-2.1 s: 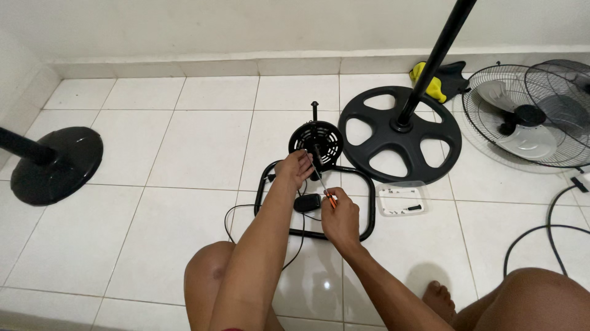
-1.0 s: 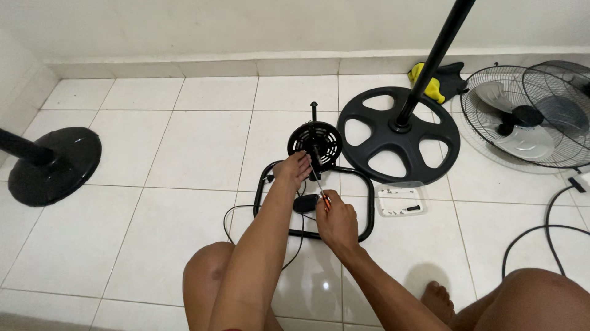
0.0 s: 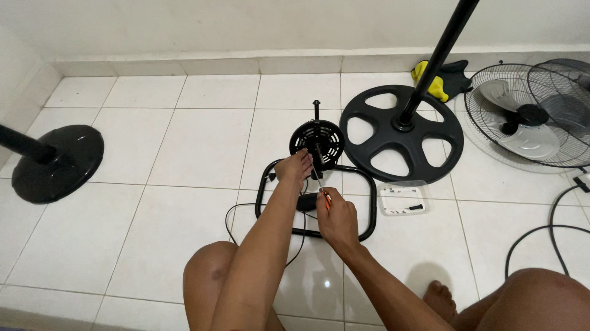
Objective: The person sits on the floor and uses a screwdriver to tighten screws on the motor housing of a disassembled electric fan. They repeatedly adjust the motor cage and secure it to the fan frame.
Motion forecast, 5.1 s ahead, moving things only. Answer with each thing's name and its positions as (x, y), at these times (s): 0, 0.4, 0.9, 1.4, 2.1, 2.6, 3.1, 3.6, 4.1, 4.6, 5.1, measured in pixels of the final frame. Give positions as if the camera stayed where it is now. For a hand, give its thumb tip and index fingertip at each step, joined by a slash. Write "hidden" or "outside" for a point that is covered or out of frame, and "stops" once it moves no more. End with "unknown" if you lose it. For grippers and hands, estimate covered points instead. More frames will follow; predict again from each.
orange-handled screwdriver: (322, 188) (322, 187) (321, 187) (320, 187) (332, 189) (333, 188) (332, 187) (333, 187) (324, 189) (361, 195) (350, 143)
left hand: (305, 150)/(308, 153) (304, 147)/(307, 152) (304, 149)/(307, 152) (303, 148)/(307, 151) (302, 148)/(306, 151) (302, 151)/(306, 154) (306, 148)/(302, 153) (302, 160)/(297, 164) (274, 158)/(278, 158) (267, 167)/(268, 162) (296, 161)/(296, 159)
right hand: (320, 194)/(321, 194) (321, 191)/(321, 193) (321, 192)/(320, 196) (321, 191)/(316, 195) (331, 193)/(329, 195) (332, 192)/(333, 193) (333, 191)/(332, 193) (334, 195)/(335, 195) (328, 201)/(326, 199) (347, 199)/(349, 197) (329, 154)/(345, 143)

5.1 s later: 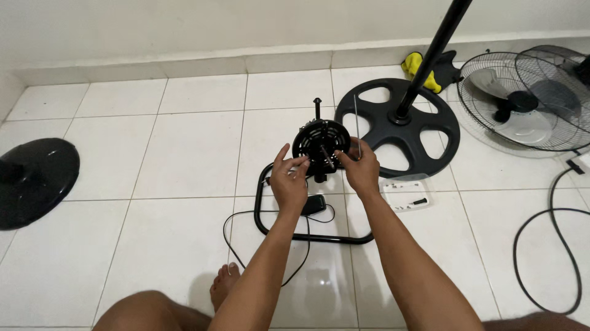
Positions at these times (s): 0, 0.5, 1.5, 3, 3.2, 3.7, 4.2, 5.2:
orange-handled screwdriver: (359, 140) (359, 136) (366, 143) (316, 151) (317, 151) (315, 152) stops
left hand: (304, 163)/(305, 161) (304, 163)/(304, 160) (301, 163)/(301, 161) (310, 149)/(306, 133) (310, 151)/(306, 138) (311, 152)/(305, 138) stops
right hand: (338, 153)/(353, 140) (342, 145)/(350, 138) (356, 148)/(364, 145) (317, 156)/(319, 153) (317, 156)/(318, 153) (318, 157)/(320, 153) stops

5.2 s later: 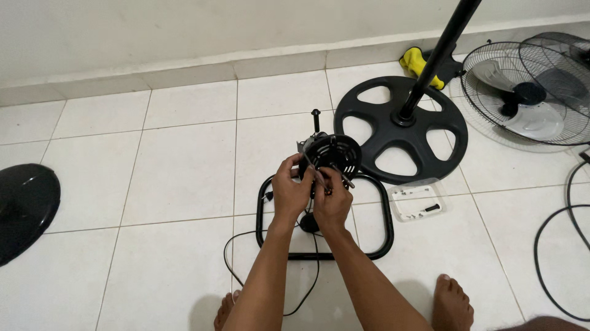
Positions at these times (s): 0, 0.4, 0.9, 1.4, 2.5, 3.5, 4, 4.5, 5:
orange-handled screwdriver: (316, 171) (316, 173) (313, 174) (317, 173) (364, 209) (360, 207) (360, 211) (365, 206) (363, 203)
right hand: (319, 176)/(321, 170) (318, 175)/(321, 174) (318, 175)/(322, 173) (320, 179)/(323, 178) (365, 215)/(367, 212) (360, 209)/(362, 210) (356, 215)/(363, 209) (362, 207)/(368, 205) (363, 206)/(377, 214)

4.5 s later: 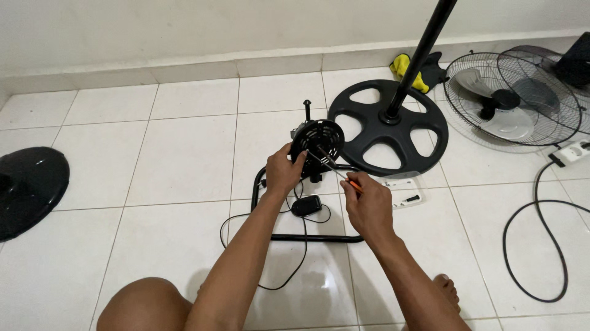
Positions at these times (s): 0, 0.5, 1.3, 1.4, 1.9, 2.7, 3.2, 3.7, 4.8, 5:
right hand: (342, 179)/(348, 178) (343, 179)/(356, 187) (345, 181)/(361, 187) (338, 184)/(356, 179) (339, 183)/(349, 182) (343, 189)/(350, 182) (339, 184)/(352, 183) (336, 186)/(350, 184) (337, 185)/(354, 180) (342, 184)/(356, 196)

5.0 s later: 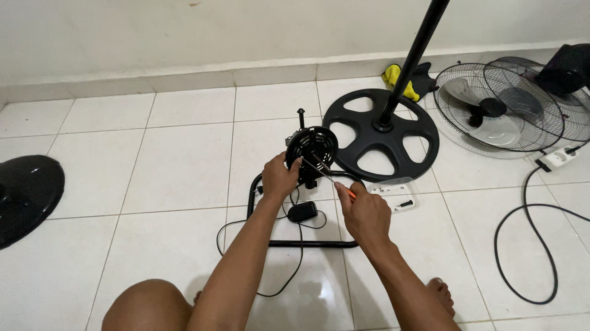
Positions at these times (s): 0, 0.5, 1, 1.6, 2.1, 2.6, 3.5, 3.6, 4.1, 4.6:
orange-handled screwdriver: (336, 184) (336, 182) (333, 182) (343, 182) (359, 174) (352, 179) (340, 187) stops
right hand: (336, 188)/(350, 200) (336, 185)/(349, 190) (333, 185)/(346, 189) (353, 178)/(356, 195) (371, 170)/(366, 189) (359, 179)/(358, 188) (343, 189)/(347, 192) (344, 190)/(347, 191) (346, 186)/(348, 190) (344, 185)/(348, 190)

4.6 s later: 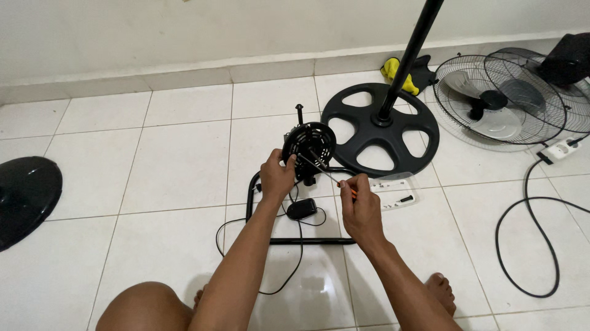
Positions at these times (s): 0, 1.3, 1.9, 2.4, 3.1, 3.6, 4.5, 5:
orange-handled screwdriver: (338, 183) (327, 186) (327, 188) (334, 185) (338, 180) (332, 179) stops
right hand: (342, 181)/(347, 187) (327, 191)/(334, 192) (325, 196)/(335, 189) (332, 189)/(345, 183) (340, 181)/(352, 182) (331, 183)/(344, 189) stops

